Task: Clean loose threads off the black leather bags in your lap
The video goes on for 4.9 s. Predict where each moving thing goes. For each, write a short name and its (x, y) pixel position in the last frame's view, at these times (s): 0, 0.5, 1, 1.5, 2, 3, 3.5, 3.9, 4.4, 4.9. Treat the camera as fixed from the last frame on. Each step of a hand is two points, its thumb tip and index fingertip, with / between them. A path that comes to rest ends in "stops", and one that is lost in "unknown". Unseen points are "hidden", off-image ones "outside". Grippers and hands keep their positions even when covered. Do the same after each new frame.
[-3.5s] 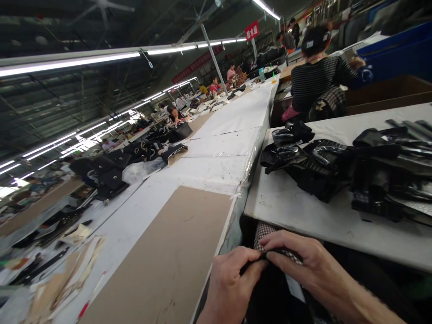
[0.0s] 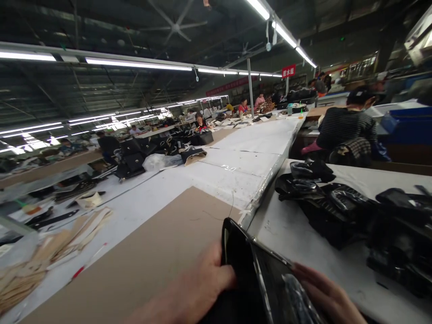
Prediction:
black leather bag: (260, 279) (272, 298) (281, 306) (279, 311) (281, 311) (277, 320) outside (273, 318) (276, 323) (278, 321)
left hand: (244, 277)/(254, 253) (255, 305)/(255, 306) (271, 292)/(274, 279) (263, 305)/(265, 293) (265, 306)/(272, 286) (258, 306)/(260, 291) (250, 291)/(251, 297) (252, 274)/(259, 280) (254, 276)/(260, 279) (254, 266)/(257, 275)

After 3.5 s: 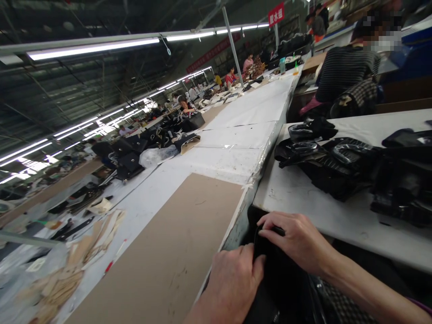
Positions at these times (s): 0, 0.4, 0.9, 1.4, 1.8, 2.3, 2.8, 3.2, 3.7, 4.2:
black leather bag: (283, 283) (280, 276) (283, 279) (285, 277) (286, 269) (290, 275) (287, 276) (290, 275) (292, 275) (296, 278)
left hand: (256, 257)/(258, 261) (256, 243)/(264, 246) (259, 243)/(265, 244) (258, 235)/(262, 242) (261, 236)/(265, 250) (266, 237)/(268, 251) (265, 236)/(268, 252) (269, 237)/(268, 252) (272, 242)/(270, 251) (272, 229)/(271, 239)
right hand: (262, 230)/(266, 238) (268, 233)/(270, 242) (268, 227)/(268, 236) (269, 226)/(267, 233) (274, 235)/(270, 238) (281, 239)/(279, 240) (288, 233)/(281, 239) (285, 230)/(281, 238) (281, 231)/(289, 228) (284, 222)/(292, 219)

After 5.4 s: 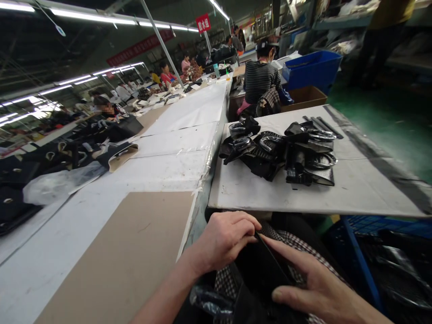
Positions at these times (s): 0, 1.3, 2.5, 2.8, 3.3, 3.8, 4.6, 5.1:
black leather bag: (257, 279) (259, 267) (261, 270) (261, 273) (250, 267) (250, 269) (257, 265) (254, 265)
left hand: (254, 236)/(257, 243) (255, 234)/(255, 242) (253, 233)/(248, 239) (256, 237)/(249, 226) (232, 241)/(232, 237) (231, 239)/(232, 243) (237, 235)/(237, 241) (234, 236)/(236, 234)
right hand: (274, 290)/(261, 236) (268, 244)/(249, 227) (274, 247)/(254, 230) (262, 250)/(250, 232) (250, 240)/(245, 238) (249, 240)/(243, 236) (253, 233)/(239, 229) (253, 231)/(241, 226)

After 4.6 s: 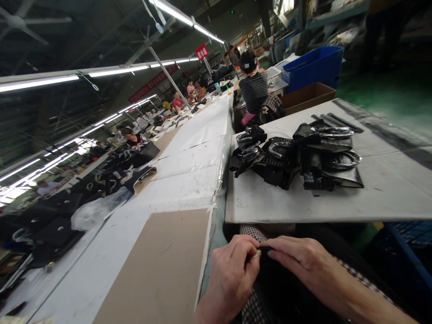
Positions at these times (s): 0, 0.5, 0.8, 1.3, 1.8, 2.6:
black leather bag: (280, 290) (276, 289) (275, 289) (280, 295) (281, 299) (290, 311)
left hand: (254, 255)/(255, 262) (252, 256)/(254, 254) (249, 254)/(253, 251) (258, 259)/(261, 265) (251, 262)/(265, 252) (254, 255)/(257, 233)
right hand: (271, 252)/(257, 248) (271, 250)/(258, 245) (267, 248)/(255, 245) (270, 255)/(260, 259) (270, 254)/(255, 248) (301, 265)/(278, 240)

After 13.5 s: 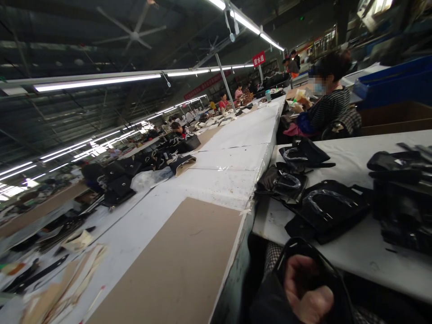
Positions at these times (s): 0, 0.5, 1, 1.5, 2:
black leather bag: (304, 283) (319, 306) outside outside outside
left hand: (322, 271)/(319, 262) (329, 316)/(304, 304) unknown

